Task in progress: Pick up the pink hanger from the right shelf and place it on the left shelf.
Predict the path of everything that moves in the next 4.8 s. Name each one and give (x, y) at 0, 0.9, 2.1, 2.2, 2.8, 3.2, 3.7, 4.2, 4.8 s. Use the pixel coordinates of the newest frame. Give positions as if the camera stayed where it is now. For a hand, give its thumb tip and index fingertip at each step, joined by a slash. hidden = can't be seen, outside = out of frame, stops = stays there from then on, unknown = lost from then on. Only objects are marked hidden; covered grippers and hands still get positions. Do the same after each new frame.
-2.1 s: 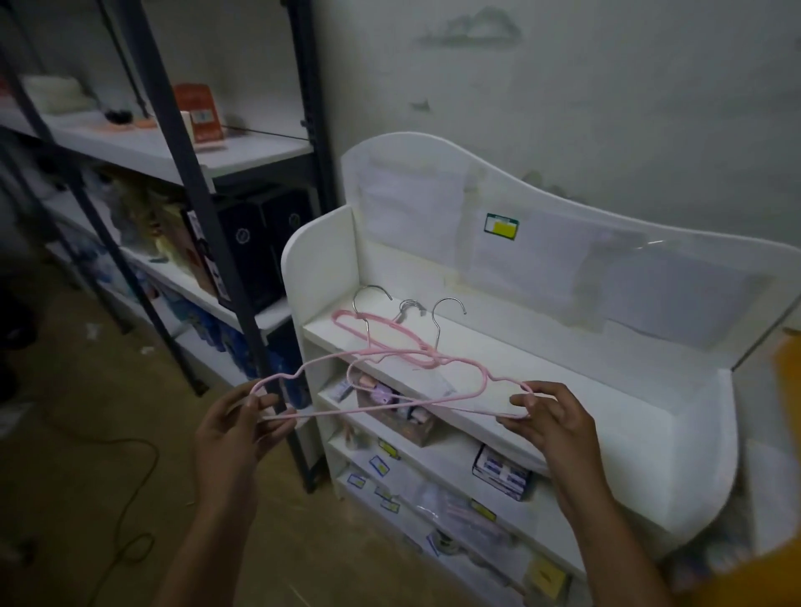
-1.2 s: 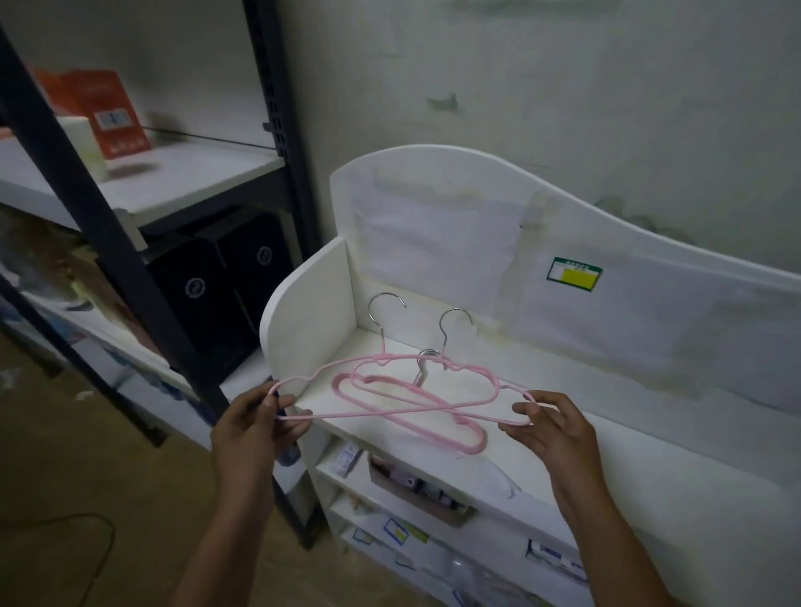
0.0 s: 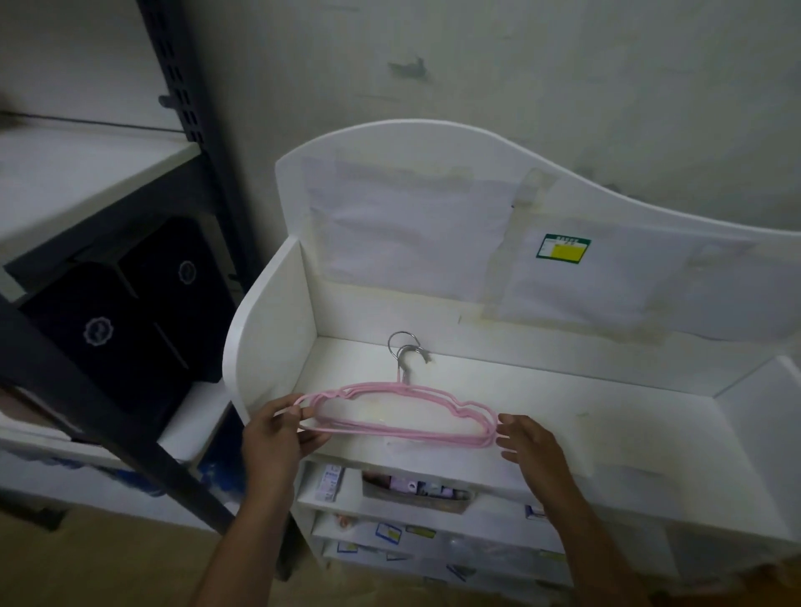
left hand: (298, 411)/(305, 401) (318, 403)/(326, 393) (337, 395)/(347, 391) (337, 393)/(345, 391) (334, 392)/(346, 388) (348, 374)/(348, 359) (511, 431)/(500, 391) outside outside
right hand: (508, 421)/(497, 420) (484, 426)/(486, 418) (463, 413)/(462, 413) (464, 411)/(463, 413) (472, 412)/(464, 413) (501, 399)/(503, 389) (676, 475)/(693, 442) outside outside

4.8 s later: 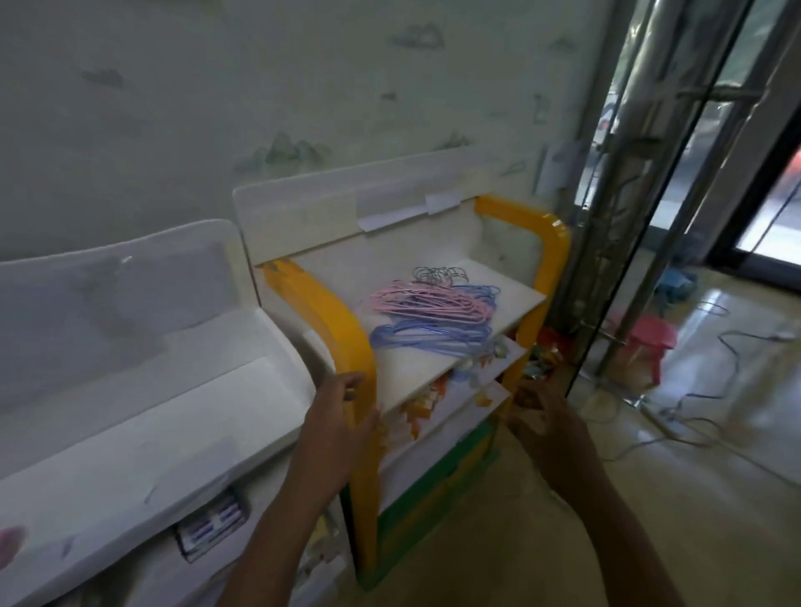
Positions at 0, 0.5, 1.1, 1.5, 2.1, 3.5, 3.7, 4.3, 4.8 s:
pink hanger: hidden hidden hidden hidden (420, 299) (411, 273) (411, 271) (412, 265) (408, 261)
left hand: (376, 399)/(363, 371) (414, 306)/(408, 288) (402, 302)/(396, 290) (389, 309)/(377, 303) (371, 299)/(369, 299) (358, 287)/(362, 285) (357, 285)/(361, 283) stops
right hand: (502, 417)/(514, 388) (503, 327)/(514, 308) (486, 299)/(490, 286) (471, 292)/(469, 280) (465, 288)/(467, 277) (470, 305)/(473, 303) (471, 306)/(473, 304) (467, 289)/(461, 286) (471, 285)/(466, 280)

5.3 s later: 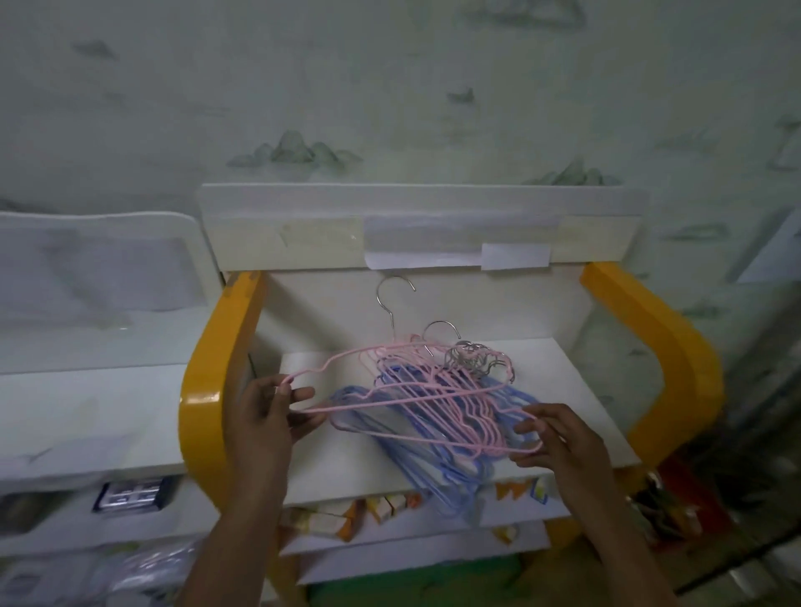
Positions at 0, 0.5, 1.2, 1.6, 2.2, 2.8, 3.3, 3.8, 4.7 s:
pink hanger: (399, 372) (282, 434) outside outside outside outside outside outside outside
pink hanger: (436, 413) (333, 466) outside outside outside outside outside outside outside
left hand: (285, 384)/(293, 380) (91, 515)/(108, 502) outside outside outside outside outside outside outside
right hand: (537, 423)/(524, 416) (460, 448)/(445, 444) (16, 537)/outside outside outside outside outside outside outside

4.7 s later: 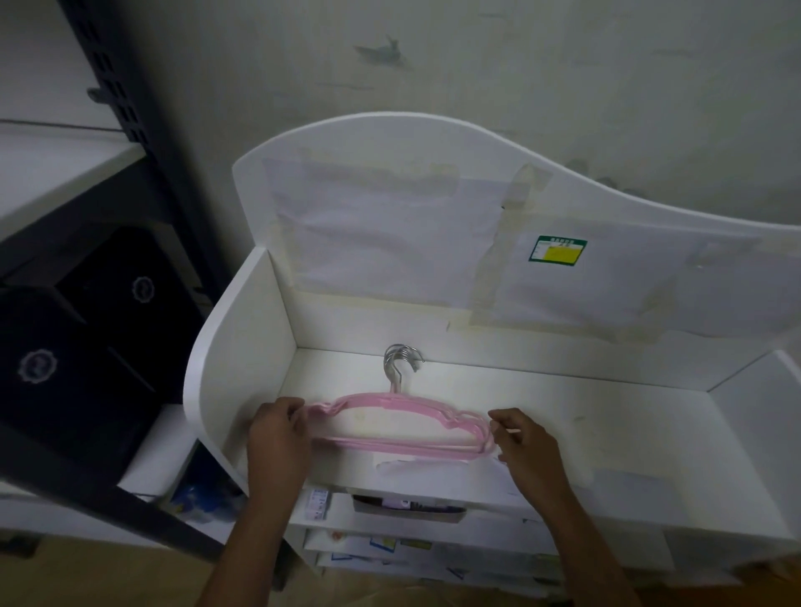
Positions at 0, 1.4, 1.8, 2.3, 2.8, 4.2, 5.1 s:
left hand: (300, 415)/(301, 408) (306, 416)/(313, 414) (344, 402)/(345, 381) (577, 501)/(570, 453) outside outside outside
right hand: (495, 426)/(489, 417) (473, 421)/(473, 427) (512, 427)/(516, 413) (784, 555)/(797, 514) outside outside outside

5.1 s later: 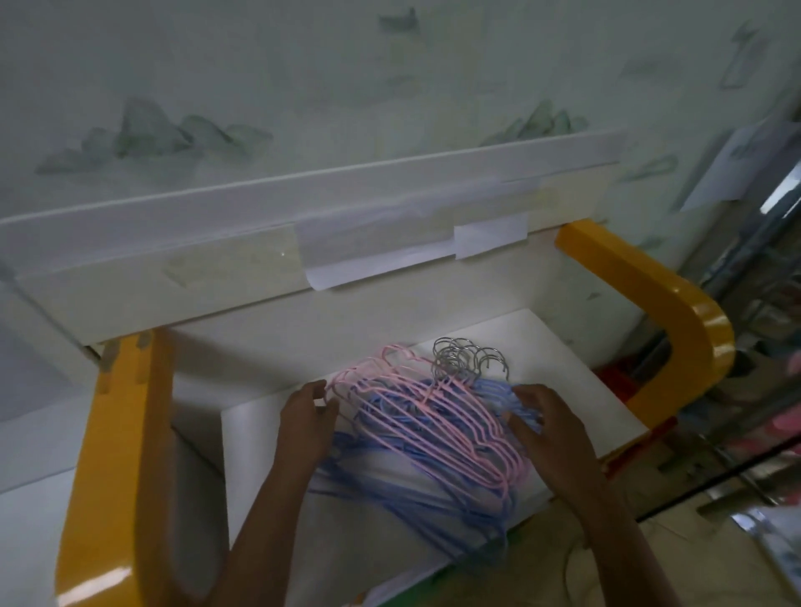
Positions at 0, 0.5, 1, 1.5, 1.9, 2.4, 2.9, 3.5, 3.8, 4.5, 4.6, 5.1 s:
pink hanger: (423, 417) (417, 423) (397, 417) (392, 391) (392, 376) (404, 404) (376, 603) outside outside hidden hidden hidden
pink hanger: hidden hidden hidden (425, 426) (441, 419) (472, 471) outside outside outside hidden hidden outside
left hand: (332, 402)/(325, 389) (323, 388)/(330, 398) (279, 419)/(290, 424) (280, 409)/(293, 411) (283, 392)/(297, 394) (271, 440)/(287, 433) outside unknown
right hand: (507, 416)/(513, 391) (519, 425)/(523, 400) (524, 452)/(523, 429) (505, 463)/(511, 461) (536, 429)/(528, 428) (567, 447)/(557, 445) (598, 547)/(581, 543) outside outside outside outside outside

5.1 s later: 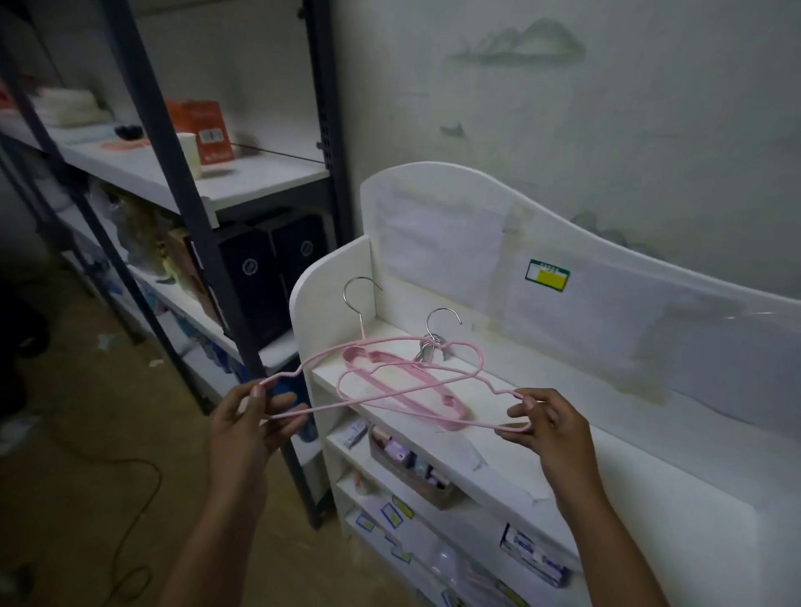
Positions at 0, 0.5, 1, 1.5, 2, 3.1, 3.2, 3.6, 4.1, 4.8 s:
pink hanger: (373, 372) (383, 324) (379, 322) (385, 324) (396, 353) (397, 371) (398, 371) (398, 371) (397, 370) (387, 363)
pink hanger: (432, 394) (423, 352) (393, 361) (395, 371) (395, 370) (400, 378) (401, 379) (401, 378) (400, 377) hidden
left hand: (256, 391)/(275, 383) (297, 318)/(310, 317) (316, 307)/(326, 310) (324, 308)/(335, 310) (341, 328)/(351, 332) (345, 351)/(363, 344) (346, 350)/(364, 344) (350, 350)/(368, 352) (359, 351)/(372, 355) (391, 341)/(396, 327)
right hand: (528, 402)/(515, 401) (506, 374)/(496, 372) (465, 393)/(457, 390) (465, 413)/(459, 403) (491, 408)/(489, 403) (460, 406)/(458, 398) (461, 407)/(458, 399) (459, 405)/(455, 405) (440, 392)/(447, 400) (482, 403)/(503, 395)

